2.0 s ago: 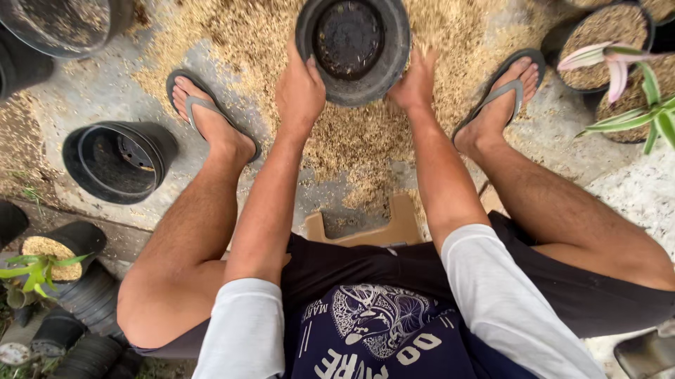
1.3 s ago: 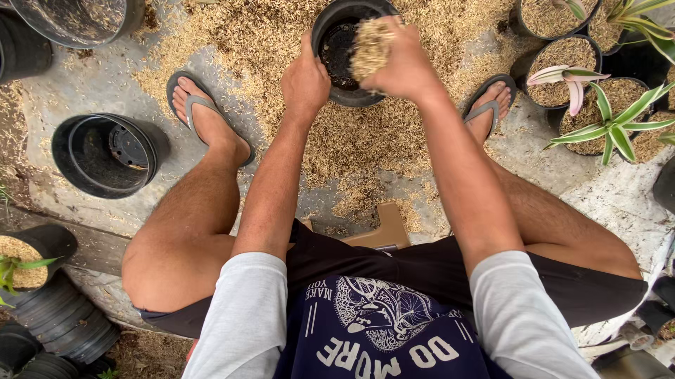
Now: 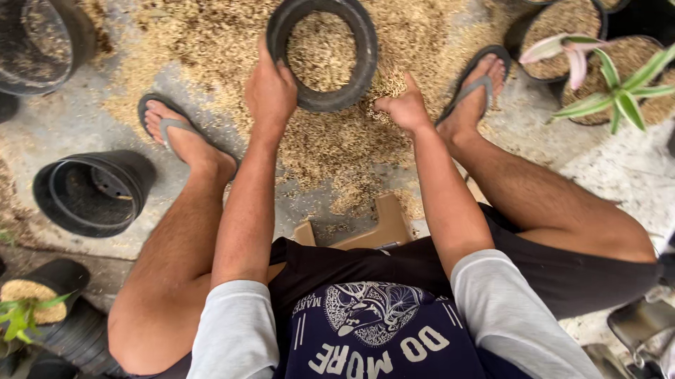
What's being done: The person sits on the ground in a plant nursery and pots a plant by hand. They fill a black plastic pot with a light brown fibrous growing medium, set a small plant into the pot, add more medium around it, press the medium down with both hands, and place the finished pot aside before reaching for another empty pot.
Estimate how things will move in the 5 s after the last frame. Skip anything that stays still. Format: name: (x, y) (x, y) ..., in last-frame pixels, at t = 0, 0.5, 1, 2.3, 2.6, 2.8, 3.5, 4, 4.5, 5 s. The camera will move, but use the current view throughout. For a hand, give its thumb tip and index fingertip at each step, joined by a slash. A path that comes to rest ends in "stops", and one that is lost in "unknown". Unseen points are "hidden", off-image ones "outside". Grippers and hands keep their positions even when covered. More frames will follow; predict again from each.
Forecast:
large black plastic pot: (322, 53) (321, 50) (315, 52) (310, 68) stops
small black plastic pot: (559, 39) (559, 39) (559, 39) (525, 59) (529, 60) (527, 66) (409, 113) (360, 171) (372, 177) (379, 188)
small pink-leaved plant: (568, 45) (568, 45) (568, 45) (524, 63) (527, 64) (526, 70) (420, 112) (378, 154) (390, 160) (419, 174)
left hand: (278, 63)/(260, 30) (283, 51)/(266, 20) (272, 51)/(239, 22) (227, 80)/(201, 64) (229, 80)/(204, 64) (227, 80)/(201, 62) (356, 161)/(323, 88) (356, 165)/(323, 108) (369, 186)/(338, 109) (363, 173)/(335, 121)
right hand: (377, 104)/(408, 70) (334, 79)/(349, 12) (334, 59)/(350, 47) (502, 76)/(499, 77) (504, 77)/(509, 74) (501, 82)/(505, 77) (427, 97)/(416, 98) (346, 160)/(397, 79) (354, 159)/(409, 86) (374, 151)/(389, 93)

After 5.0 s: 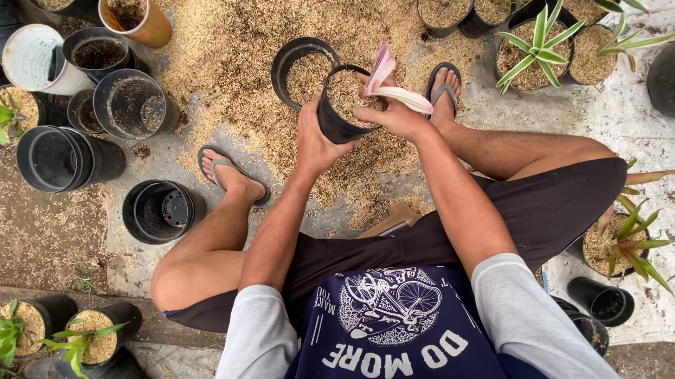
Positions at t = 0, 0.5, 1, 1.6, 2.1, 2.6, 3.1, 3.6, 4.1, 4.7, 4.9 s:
small black plastic pot: (351, 103) (347, 113) (326, 119) (251, 127) (265, 90) (233, 102) (233, 124) (220, 129) (210, 113) stops
small pink-leaved plant: (380, 88) (381, 95) (395, 78) (398, 60) (401, 68) (406, 61) (378, 53) (321, 49) (308, 64) (301, 82) (294, 79)
left hand: (359, 143)/(322, 94) (352, 147)/(318, 101) (335, 154)/(299, 113) (278, 149)/(228, 137) (280, 121)/(235, 89) (267, 118)/(208, 117) (243, 126)/(208, 137) (218, 150)/(217, 150) (234, 123)/(207, 124) (326, 104)/(320, 87) (319, 105)/(311, 97)
right hand: (359, 114)/(361, 77) (364, 97)/(359, 93) (383, 81)/(372, 78) (398, 64)/(397, 60) (398, 74)/(399, 73) (410, 72)/(413, 70) (385, 65)/(385, 63) (330, 72)/(334, 60) (317, 90)/(322, 71) (344, 92)/(334, 71) (337, 91)/(324, 84)

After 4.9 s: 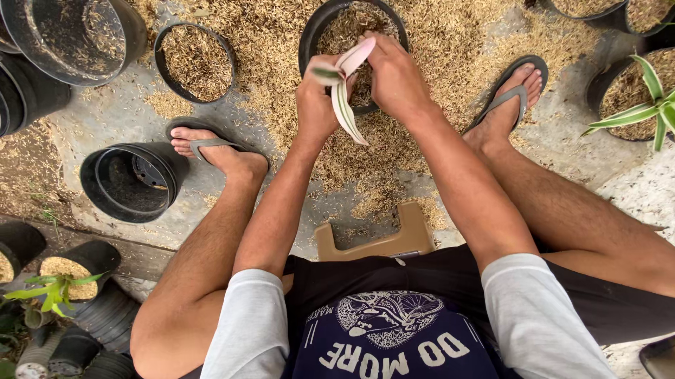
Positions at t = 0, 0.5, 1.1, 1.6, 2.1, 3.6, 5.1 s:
small pink-leaved plant: (339, 77) (348, 73) (355, 64) (356, 62) (358, 65) (370, 68) (356, 69)
left hand: (353, 78)/(345, 63) (349, 77)/(342, 70) (358, 69)/(350, 60) (355, 69)/(347, 58) (353, 67)/(349, 59) (356, 71)/(360, 58) (348, 99)/(340, 56)
right hand: (382, 57)/(366, 40) (399, 94)/(413, 35) (415, 104)/(447, 46) (383, 89)/(389, 70) (421, 83)/(437, 59) (368, 32)/outside (365, 160)/(385, 106)

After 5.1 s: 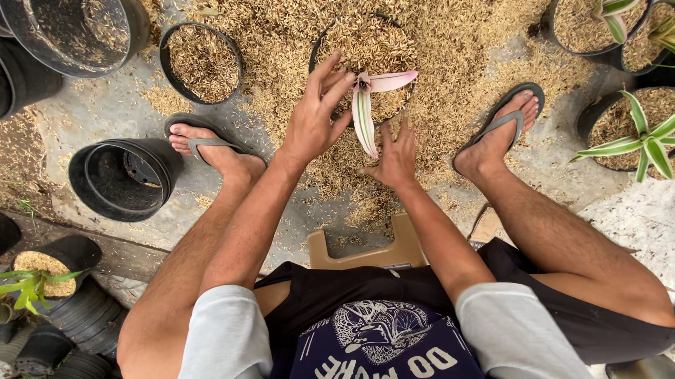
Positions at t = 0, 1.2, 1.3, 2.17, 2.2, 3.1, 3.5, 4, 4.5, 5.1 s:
small pink-leaved plant: (364, 84) (368, 59) (369, 62) (367, 61) (369, 59) (368, 76) (371, 75) (370, 78) (368, 80) (375, 79)
left hand: (353, 111)/(350, 71) (360, 81)/(365, 73) (359, 84)/(363, 76) (348, 93)/(311, 71) (348, 93)/(314, 71) (376, 100)/(348, 53) (378, 93)/(353, 52) (378, 79)/(371, 64) (375, 81)/(370, 67) (348, 81)/(345, 50)
right hand: (363, 170)/(385, 119) (381, 136)/(393, 95) (372, 136)/(381, 101) (424, 54)/(434, 32) (429, 52)/(439, 33) (394, 113)/(408, 49) (389, 123)/(419, 71) (411, 93)/(420, 17) (391, 56)/(384, 46) (419, 62)/(433, 27)

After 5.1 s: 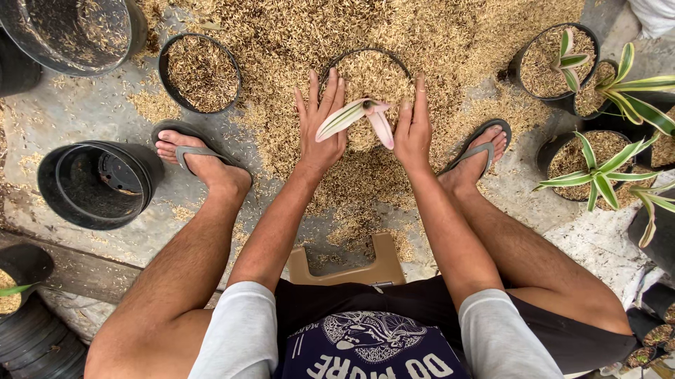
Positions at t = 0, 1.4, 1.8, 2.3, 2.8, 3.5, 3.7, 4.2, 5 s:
small pink-leaved plant: (367, 106) (376, 103) (380, 103) (375, 104) stops
left hand: (340, 106)/(339, 78) (342, 99)/(335, 69) (344, 103)/(343, 73) (347, 87)/(352, 77) (352, 124)/(353, 85) (343, 129)/(347, 93) (343, 130)/(339, 83) (335, 113)/(325, 83) (334, 94)/(338, 69)
right hand: (406, 95)/(419, 67) (396, 102)/(396, 79) (395, 99)/(393, 83) (373, 83)/(367, 73) (365, 145)/(388, 85) (361, 132)/(379, 86) (360, 143)/(384, 92) (366, 124)/(386, 100) (388, 108)/(387, 85)

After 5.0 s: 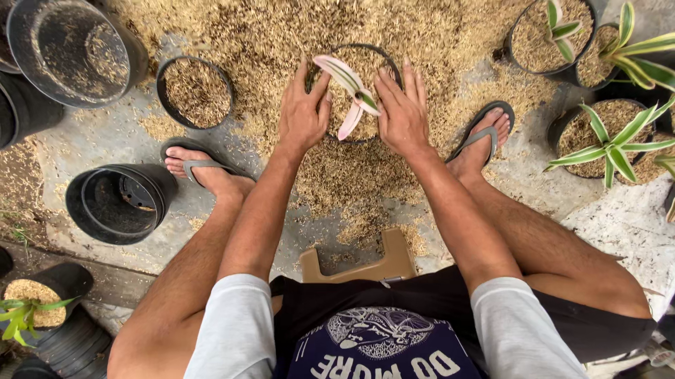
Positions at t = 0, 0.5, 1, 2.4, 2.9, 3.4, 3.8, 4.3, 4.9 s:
large black plastic pot: (354, 92) (354, 92) (354, 92) (354, 92) (354, 92) (353, 93) (351, 93) (310, 87) (324, 94)
small pink-leaved plant: (358, 96) (358, 96) (358, 96) (358, 96) (358, 96) (357, 95) (352, 93) (300, 84) (324, 94)
left hand: (325, 93)/(326, 68) (335, 82)/(343, 63) (343, 99)/(347, 91) (346, 111)/(345, 90) (341, 111)/(332, 82) (317, 106)/(303, 90) (310, 112)/(314, 99) (263, 108)/(293, 98) (284, 114)/(302, 99)
right hand: (380, 100)/(377, 78) (375, 86)/(363, 67) (367, 98)/(355, 83) (360, 108)/(366, 90) (355, 124)/(368, 94) (402, 93)/(402, 82) (397, 100)/(394, 101) (358, 125)/(370, 88) (396, 122)/(412, 75)

